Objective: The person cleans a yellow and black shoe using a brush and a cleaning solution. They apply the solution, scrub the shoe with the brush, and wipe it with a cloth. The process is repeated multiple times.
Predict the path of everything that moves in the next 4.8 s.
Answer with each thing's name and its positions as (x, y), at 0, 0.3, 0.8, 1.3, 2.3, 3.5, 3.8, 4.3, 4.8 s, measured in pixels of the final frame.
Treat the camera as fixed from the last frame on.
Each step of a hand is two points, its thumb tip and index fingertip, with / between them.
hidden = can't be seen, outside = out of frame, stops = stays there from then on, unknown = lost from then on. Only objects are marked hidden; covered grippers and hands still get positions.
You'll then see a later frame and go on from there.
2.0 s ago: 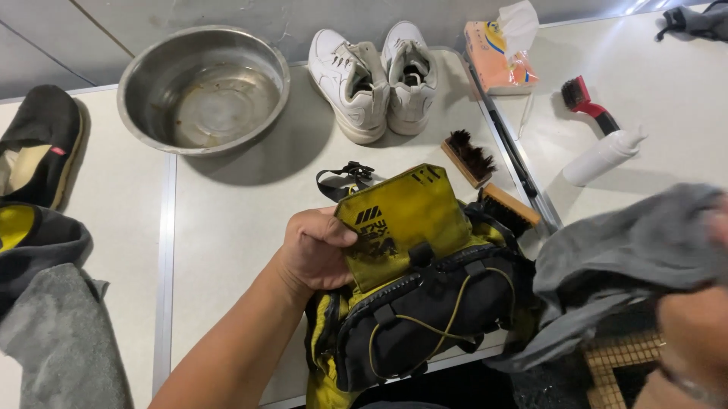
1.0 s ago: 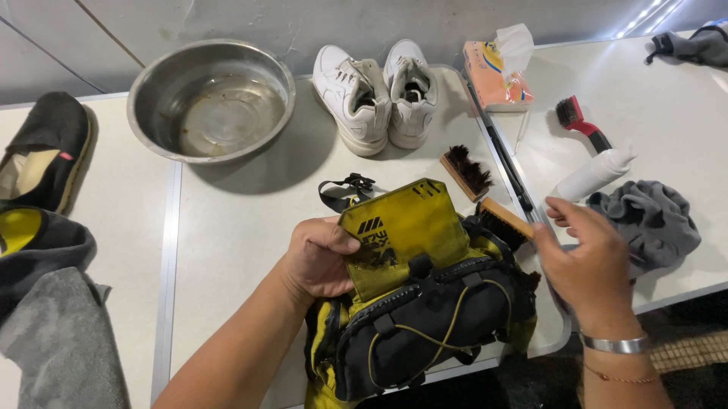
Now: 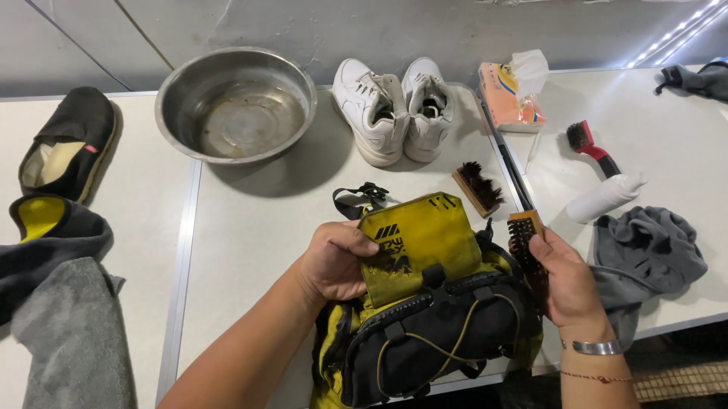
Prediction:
wooden brush with black bristles: (526, 241) (504, 232) (501, 235) (501, 235) (501, 235) (501, 235) (501, 235) (504, 233) (546, 216)
white foam pump bottle: (604, 198) (604, 198) (604, 198) (605, 196) (486, 286) (615, 194) (611, 198) (600, 199) (600, 199)
right hand: (536, 239)/(537, 225) (516, 234)/(515, 223) (605, 218)/(656, 227) (589, 197)/(632, 185) (477, 300)/(469, 246) (594, 195)/(664, 162) (587, 200)/(652, 171) (510, 249)/(514, 241) (552, 225)/(572, 198)

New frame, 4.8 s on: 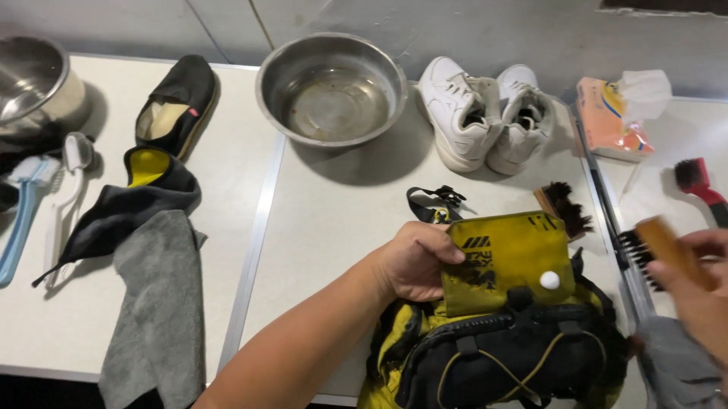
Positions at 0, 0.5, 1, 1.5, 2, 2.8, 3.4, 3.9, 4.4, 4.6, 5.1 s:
yellow and black bag: (503, 324) (485, 293) (482, 268) (485, 274) (485, 274) (480, 274) (493, 306) (498, 315) (495, 315) (498, 314) (505, 316)
wooden brush with black bristles: (663, 254) (357, 65) (322, 90) (328, 84) (336, 84) (330, 92) (441, 18) (623, 279) (607, 298) (593, 280) (636, 287)
left hand: (456, 260)/(507, 249) (454, 261)/(492, 253) (460, 263)/(473, 258) (456, 261)/(488, 246) (454, 257)/(489, 247) (455, 258)/(487, 246) (450, 256)/(501, 249) (454, 251)/(512, 245) (452, 252)/(507, 246) (453, 251)/(509, 248) (455, 256)/(510, 253)
right hand: (651, 264)/(684, 239) (394, 74)/(381, 49) (356, 90)/(338, 77) (360, 84)/(342, 66) (363, 87)/(349, 71) (358, 91)/(344, 80) (482, 36)/outside (590, 303)/(611, 272) (617, 311)/(585, 275) (576, 286)/(579, 257) (625, 284)/(597, 268)

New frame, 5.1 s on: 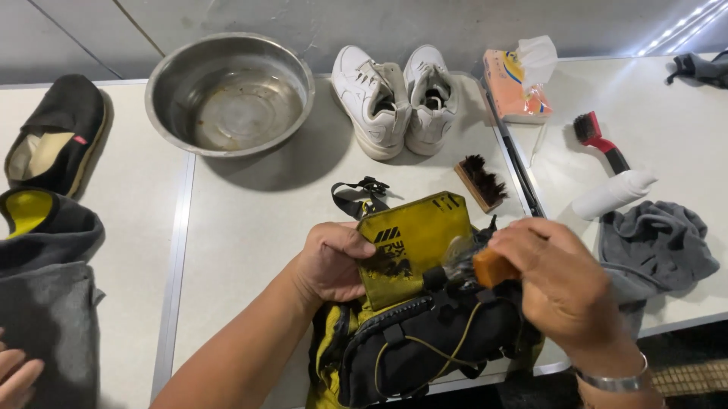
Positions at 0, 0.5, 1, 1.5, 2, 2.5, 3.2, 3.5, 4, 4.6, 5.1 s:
yellow and black bag: (423, 303) (409, 298) (416, 301) (417, 303) (415, 301) (416, 300) (415, 300) (427, 298) (421, 303) (416, 303) (427, 305)
wooden brush with black bristles: (491, 268) (453, 302) (459, 285) (462, 263) (474, 282) (479, 251) (474, 273) (502, 257) (483, 240) (470, 281) (497, 260)
right hand: (521, 252)/(493, 243) (488, 294)/(455, 281) (488, 276)/(466, 261) (491, 253)/(470, 235) (502, 272)/(484, 254) (501, 246)/(493, 224) (515, 264)/(485, 243) (550, 263)/(515, 234) (525, 235)/(496, 213) (494, 273)/(477, 256) (532, 264)/(509, 239)

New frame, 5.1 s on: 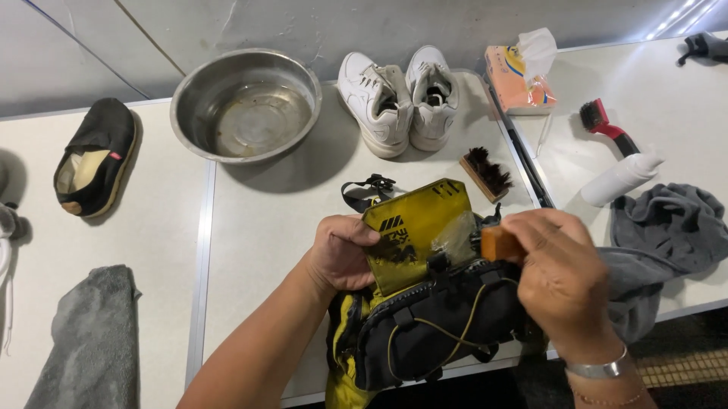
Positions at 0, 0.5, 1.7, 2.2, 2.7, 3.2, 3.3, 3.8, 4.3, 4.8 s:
yellow and black bag: (432, 290) (432, 289) (417, 294) (427, 289) (434, 287) (435, 289) (416, 292) (437, 292) (430, 290) (440, 294)
wooden brush with black bristles: (497, 243) (493, 227) (438, 266) (481, 255) (499, 244) (480, 225) (444, 261) (468, 210) (449, 208) (473, 190)
left hand: (376, 240)/(422, 226) (374, 241)/(419, 232) (374, 240)/(421, 232) (377, 243)/(425, 227) (377, 242)/(425, 225) (379, 244)/(430, 227) (378, 243)/(429, 228) (377, 247)/(436, 229) (376, 246)/(429, 231) (377, 247)/(438, 225)
right hand: (532, 245)/(507, 222) (533, 220)/(503, 204) (458, 257)/(442, 238) (510, 246)/(489, 231) (540, 241)/(508, 219) (526, 217)/(492, 202) (494, 269)/(441, 267) (520, 209)/(474, 187) (475, 192)/(446, 201) (517, 183)/(480, 167)

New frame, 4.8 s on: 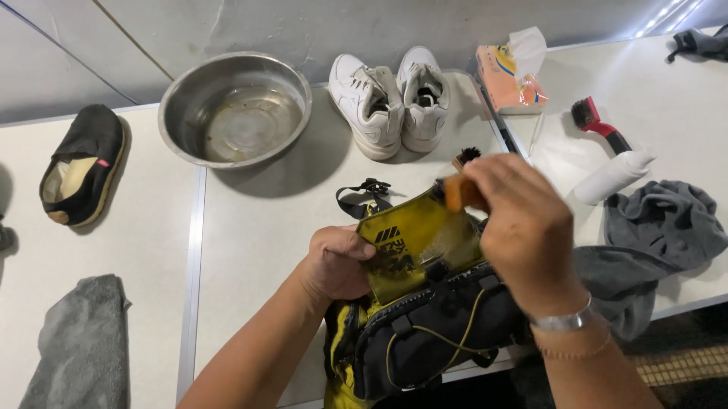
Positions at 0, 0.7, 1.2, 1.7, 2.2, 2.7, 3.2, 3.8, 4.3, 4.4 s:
yellow and black bag: (430, 298) (423, 293) (421, 293) (415, 295) (415, 296) (420, 292) (426, 294) (419, 294) (431, 293) (413, 292)
wooden brush with black bristles: (460, 192) (470, 257) (460, 285) (445, 279) (438, 270) (460, 255) (483, 262) (456, 291) (492, 244) (435, 296)
right hand: (503, 185)/(465, 169) (501, 247)/(476, 230) (499, 267)/(465, 262) (481, 268)/(450, 257) (482, 263)/(439, 245) (506, 246)/(471, 229) (512, 250)/(489, 234) (503, 285)/(458, 269) (525, 239)/(501, 223) (474, 293)/(439, 274)

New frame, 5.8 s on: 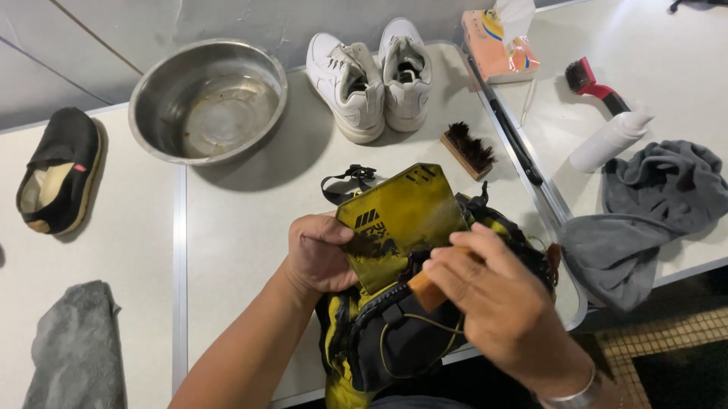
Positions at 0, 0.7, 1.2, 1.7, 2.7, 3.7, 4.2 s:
yellow and black bag: (404, 279) (428, 285) (433, 287) (422, 277) (404, 285) (403, 288) (412, 289)
wooden brush with black bristles: (432, 285) (530, 212) (490, 192) stops
dark grey cloth: (647, 204) (647, 204) (647, 204) (601, 208) (450, 220) (474, 244) (470, 231)
left hand: (349, 238)/(399, 212) (349, 239)/(405, 211) (353, 241)/(408, 214) (349, 236)/(404, 210) (350, 236)/(404, 213) (351, 235)/(402, 216) (356, 236)/(405, 225)
right hand: (464, 275)/(431, 264) (531, 206)/(540, 187) (627, 172)/(636, 156) unknown

